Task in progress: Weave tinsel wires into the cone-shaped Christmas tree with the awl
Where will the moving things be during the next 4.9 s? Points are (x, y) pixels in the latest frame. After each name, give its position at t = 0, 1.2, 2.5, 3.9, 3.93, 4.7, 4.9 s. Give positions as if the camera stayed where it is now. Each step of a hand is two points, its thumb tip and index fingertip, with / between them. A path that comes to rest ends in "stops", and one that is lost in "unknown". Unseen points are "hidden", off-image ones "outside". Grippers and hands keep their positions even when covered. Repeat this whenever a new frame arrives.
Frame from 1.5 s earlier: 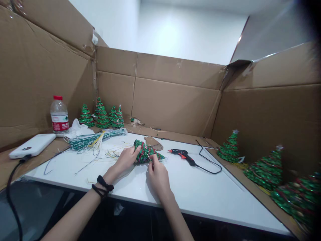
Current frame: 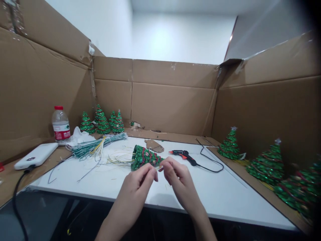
wooden-handled awl: hidden (172, 171) (232, 175) hidden hidden hidden hidden
thin gold tinsel wire: (158, 168) (156, 169) (193, 173) (154, 176) (154, 176) (143, 166) (145, 162)
left hand: (155, 168)/(155, 183) (157, 169)/(159, 185) (168, 188)/(167, 196) (150, 179)/(151, 185) (150, 178)/(151, 185) (135, 167)/(136, 165) (138, 164)/(139, 164)
right hand: (164, 162)/(162, 176) (159, 166)/(152, 166) (218, 153)/(222, 150) (179, 157)/(170, 146) (173, 159)/(163, 150) (151, 165)/(152, 172) (153, 164)/(150, 167)

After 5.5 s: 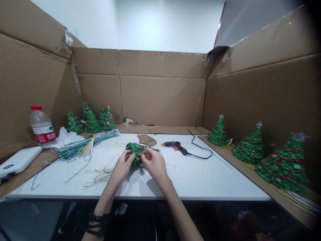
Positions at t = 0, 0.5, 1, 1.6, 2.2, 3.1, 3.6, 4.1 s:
right hand: (143, 155)/(141, 157) (143, 158)/(142, 161) (145, 157)/(139, 151) (145, 155)/(140, 158) (142, 154)/(139, 157) (144, 152)/(143, 158) (150, 154)/(149, 161) (147, 153)/(145, 159)

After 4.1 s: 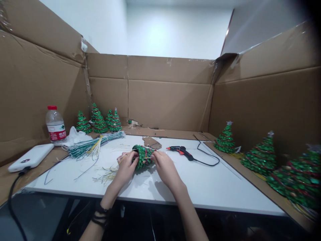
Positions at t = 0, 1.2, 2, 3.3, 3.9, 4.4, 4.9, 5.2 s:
black and orange hot glue gun: (182, 151) (182, 151) (177, 149) (162, 147) stops
right hand: (153, 156)/(151, 161) (157, 154)/(160, 162) (177, 148)/(182, 148) (163, 152)/(163, 150) stops

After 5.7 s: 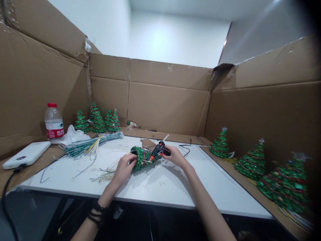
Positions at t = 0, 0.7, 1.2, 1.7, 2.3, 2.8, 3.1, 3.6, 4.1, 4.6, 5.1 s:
black and orange hot glue gun: (160, 149) (172, 146) (171, 150) (171, 150) (173, 153) stops
right hand: (163, 154)/(163, 154) (172, 150)/(175, 152) (172, 151)/(176, 153) (173, 147)/(177, 147) (155, 153)/(155, 159) (147, 161)/(150, 168) (147, 161)/(149, 167) (145, 162)/(146, 167) (146, 159)/(147, 166) (154, 155)/(155, 160) (157, 155)/(155, 154)

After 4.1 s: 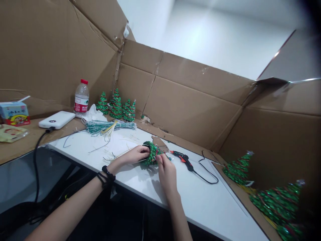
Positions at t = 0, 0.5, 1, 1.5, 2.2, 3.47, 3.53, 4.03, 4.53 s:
wooden-handled awl: hidden (171, 160) (173, 158) (170, 162) (169, 176) (169, 179) stops
right hand: (159, 156)/(157, 164) (168, 155)/(167, 160) (172, 156)/(169, 154) (175, 160)/(169, 153) (165, 161)/(161, 168) (162, 163)/(159, 175) stops

